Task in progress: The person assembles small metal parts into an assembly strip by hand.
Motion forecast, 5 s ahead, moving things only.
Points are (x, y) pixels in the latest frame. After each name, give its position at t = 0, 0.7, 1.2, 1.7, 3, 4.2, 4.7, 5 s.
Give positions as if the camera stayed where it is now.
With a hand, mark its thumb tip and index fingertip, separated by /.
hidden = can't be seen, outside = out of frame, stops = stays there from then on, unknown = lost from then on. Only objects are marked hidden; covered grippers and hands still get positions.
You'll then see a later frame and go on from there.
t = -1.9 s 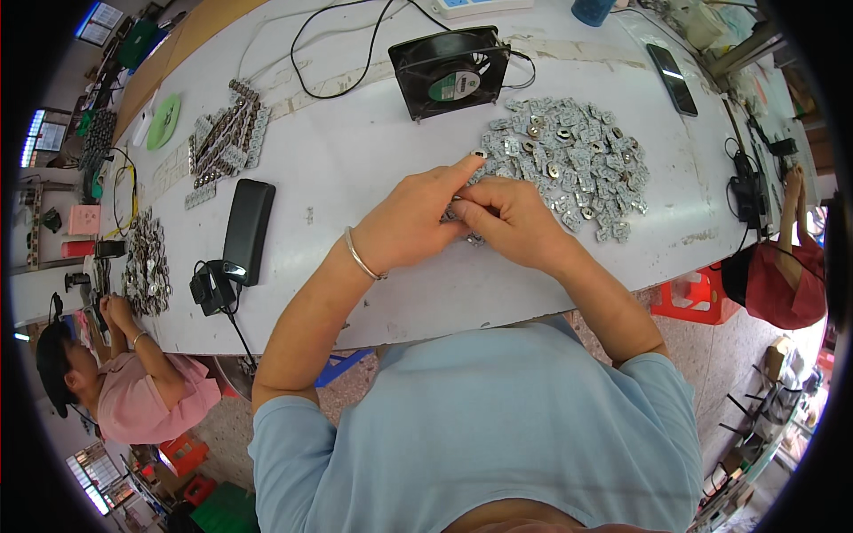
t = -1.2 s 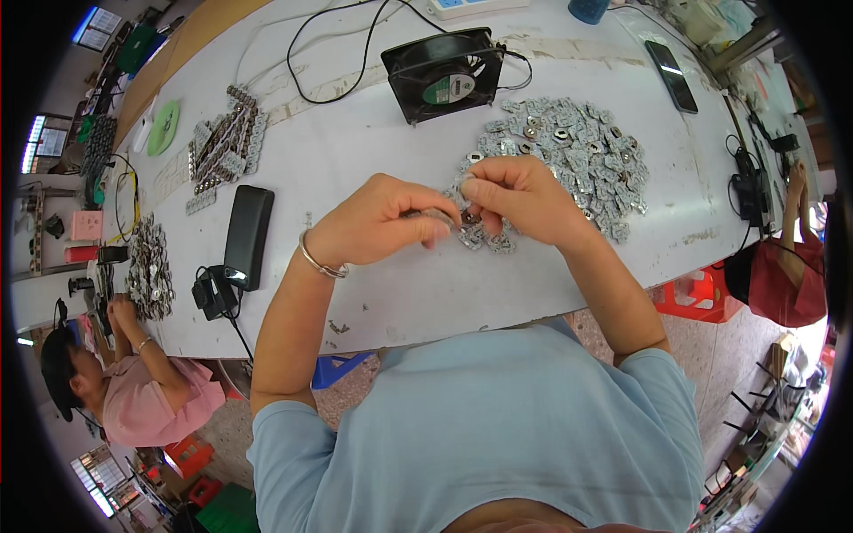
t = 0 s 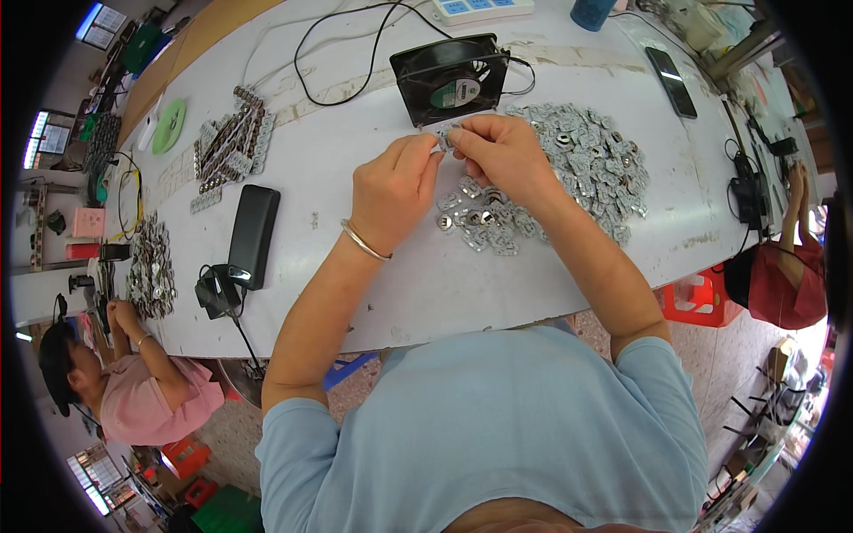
strip of small circuit boards: hidden (460, 208) (454, 199) (431, 167) hidden (450, 215) hidden hidden
small bent metal wire tool: (453, 131) (471, 201) (476, 182) (478, 167) (480, 181) (473, 195) (470, 164) (461, 147)
left hand: (435, 153)/(432, 138) (479, 230)/(498, 159) (462, 213)/(462, 196) (441, 182)/(451, 167) (458, 186)/(459, 170) (459, 220)/(450, 240) (442, 183)/(450, 159) (435, 165)/(443, 147)
right hand: (451, 136)/(452, 151) (478, 212)/(479, 213) (477, 196)/(482, 204) (476, 181)/(479, 196) (485, 186)/(490, 195) (476, 200)/(473, 216) (471, 175)/(477, 187) (461, 159)/(468, 174)

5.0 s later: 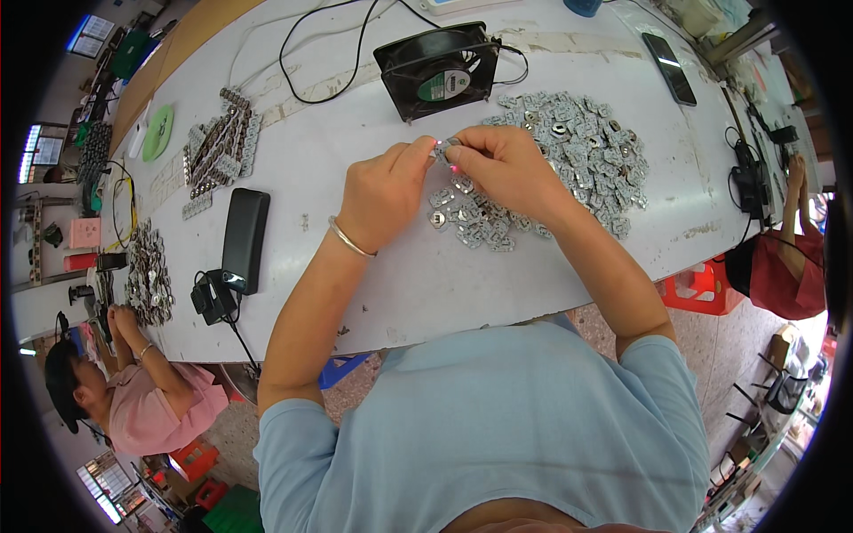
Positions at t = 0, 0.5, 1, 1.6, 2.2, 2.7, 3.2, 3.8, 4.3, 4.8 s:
small bent metal wire tool: (452, 141) (452, 131) (464, 144) (467, 190) (454, 194) (455, 194) (473, 180) (463, 159) (448, 124) (453, 146)
left hand: (425, 161)/(433, 142) (436, 159)/(433, 144) (446, 169)/(441, 157) (466, 219)/(476, 143) (464, 225)/(455, 116) (467, 230)/(467, 126) (461, 195)/(454, 221) (438, 178)/(446, 155) (424, 145)/(421, 123) (451, 194)/(451, 176)
right hand: (452, 154)/(460, 169) (448, 140)/(452, 153) (461, 156)/(465, 170) (477, 200)/(472, 199) (460, 201)/(458, 207) (461, 205)/(460, 218) (473, 190)/(479, 210) (465, 167)/(469, 187) (448, 130)/(456, 147) (474, 186)/(475, 191)

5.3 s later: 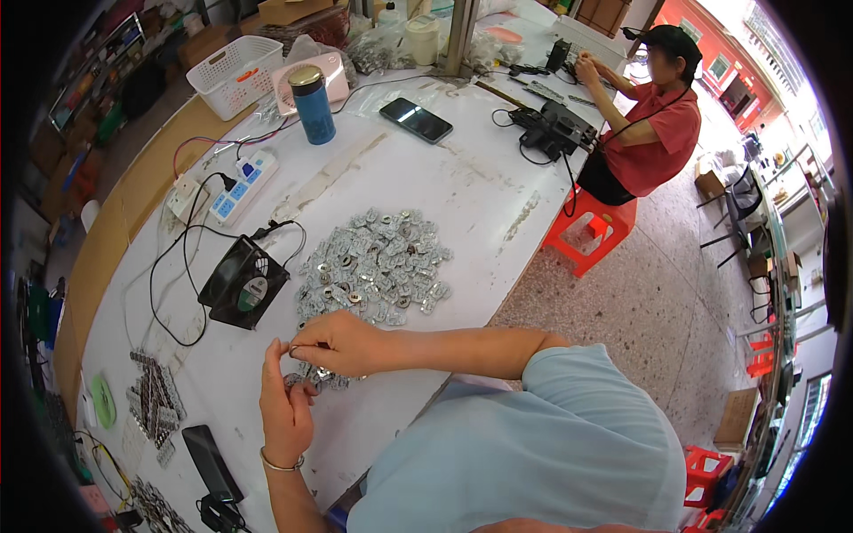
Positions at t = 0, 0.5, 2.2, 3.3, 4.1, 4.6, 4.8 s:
strip of small circuit boards: hidden hidden hidden hidden (183, 392) (260, 387) (286, 389)
small bent metal wire tool: (297, 343) (310, 359) (366, 279) (389, 273) (395, 280) (323, 390) (328, 377)
left hand: (292, 384)/(280, 341) (303, 384)/(284, 328) (302, 366)/(285, 356) (174, 392)/(170, 386) (181, 402)/(173, 399) (240, 393)/(224, 383) (259, 395)/(240, 379)
right hand: (303, 358)/(304, 355) (314, 366)/(323, 374) (368, 284)/(361, 284) (393, 276)/(391, 273) (399, 282)/(394, 280) (324, 394)/(322, 398) (332, 380)/(334, 378)

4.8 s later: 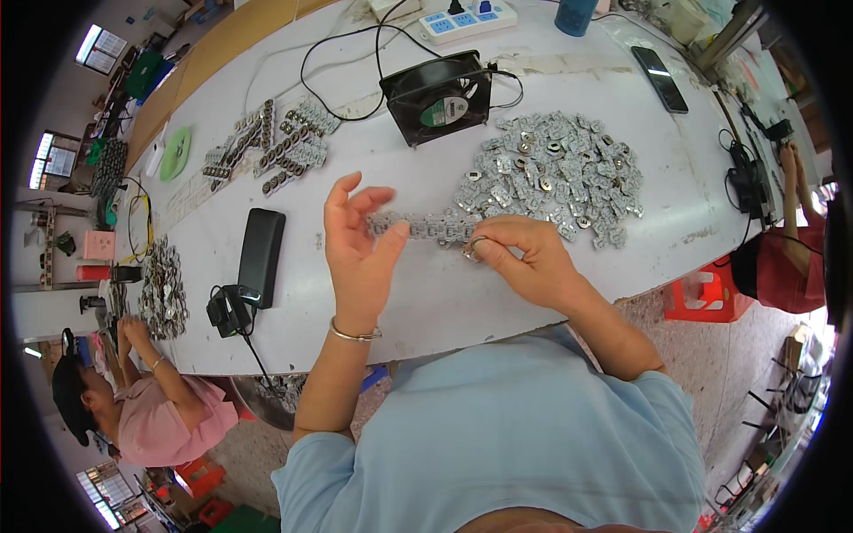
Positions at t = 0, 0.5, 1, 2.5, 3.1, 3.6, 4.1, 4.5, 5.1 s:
strip of small circuit boards: (421, 228) (449, 250) (449, 263) hidden hidden (452, 230) (450, 225) (443, 233) hidden
small bent metal wire tool: (473, 243) (468, 249) (475, 251) (450, 186) (454, 176) (468, 219) (468, 207) (468, 207) (461, 193)
left hand: (387, 217)/(376, 188) (440, 245)/(442, 235) (452, 274)/(447, 262) (427, 203)/(432, 184) (439, 202)/(434, 187) (467, 238)/(472, 186) (462, 239)/(468, 197) (449, 235)/(450, 245) (438, 213)/(443, 192)
right hand: (477, 248)/(476, 247) (472, 257)/(471, 252) (482, 260)/(475, 259) (452, 195)/(463, 207) (453, 184)/(460, 202) (475, 229)/(474, 228) (470, 219)/(472, 227) (468, 215)/(465, 232) (462, 199)/(469, 217)

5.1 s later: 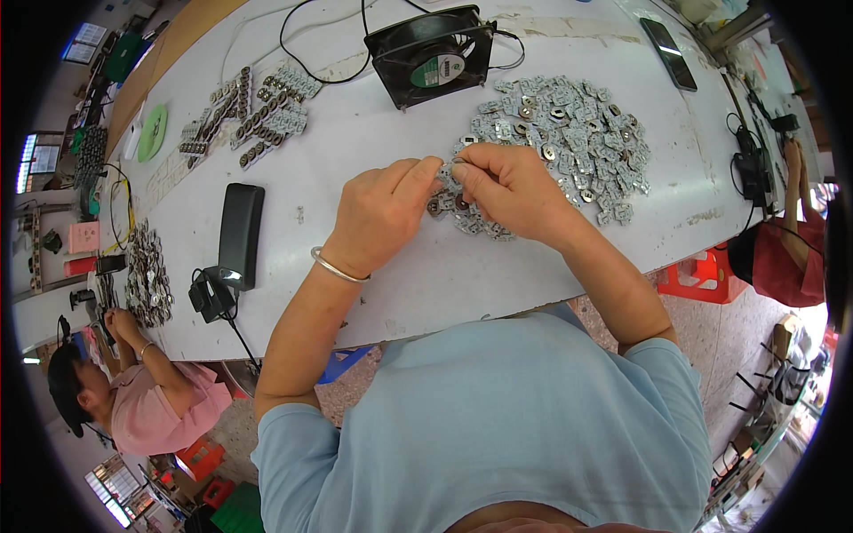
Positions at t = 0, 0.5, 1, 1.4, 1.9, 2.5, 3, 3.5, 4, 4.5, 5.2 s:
strip of small circuit boards: hidden hidden hidden (449, 206) (446, 203) (411, 169) hidden hidden hidden hidden (432, 200)
small bent metal wire tool: (456, 161) (450, 138) (466, 181) (464, 192) (461, 182) (460, 161) (451, 154) (438, 126) (421, 111) (481, 178) (453, 184)
left hand: (430, 183)/(435, 161) (424, 165)/(420, 146) (453, 195)/(451, 177) (470, 217)/(475, 149) (461, 217)/(467, 157) (424, 177)/(432, 167) (424, 170)/(435, 146) (415, 155)/(412, 131) (407, 140)/(399, 120) (459, 196)/(461, 183) (453, 223)/(460, 155)
right hand: (457, 168)/(465, 188) (452, 145)/(454, 160) (474, 186)/(477, 192) (471, 201)/(467, 202) (463, 195)/(469, 206) (462, 174)/(467, 187) (454, 165)/(462, 173) (439, 136)/(446, 141) (421, 117)/(434, 133) (486, 184)/(489, 184) (457, 195)/(453, 199)

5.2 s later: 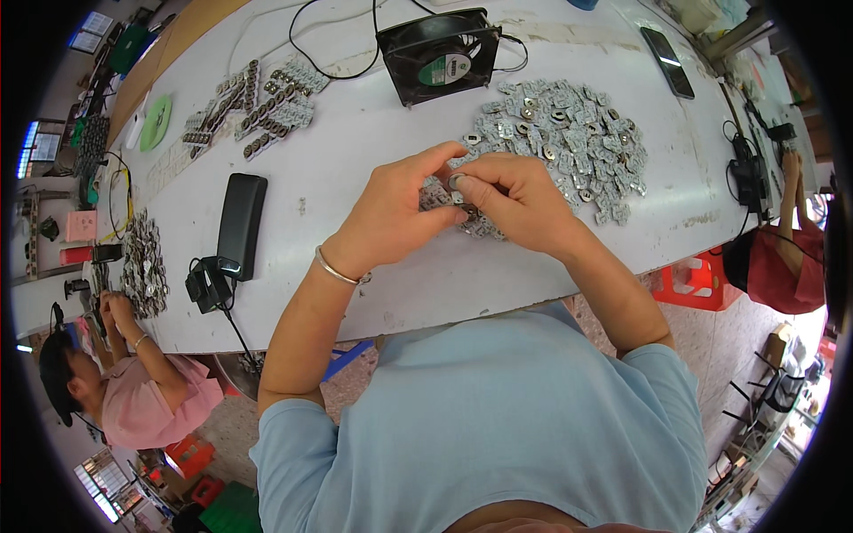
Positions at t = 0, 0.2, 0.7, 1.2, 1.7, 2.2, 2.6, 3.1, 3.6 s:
small bent metal wire tool: (456, 179) (446, 183) (460, 179) (454, 151) (441, 115) (455, 136) (465, 182) (438, 188) hidden
left hand: (455, 217)/(464, 150) (458, 215)/(470, 151) (443, 211)/(430, 227) (424, 171)/(432, 149) (411, 138)/(409, 113) (437, 166)/(435, 148) (474, 202)/(455, 121) (395, 167)/(426, 115) (431, 141)/(425, 119)
right hand: (460, 189)/(456, 193) (449, 196)/(453, 203) (462, 191)/(463, 203) (455, 162)/(463, 175) (441, 124)/(448, 137) (457, 151)/(460, 164) (473, 193)/(466, 189) (447, 196)/(444, 203) (437, 202)/(441, 206)

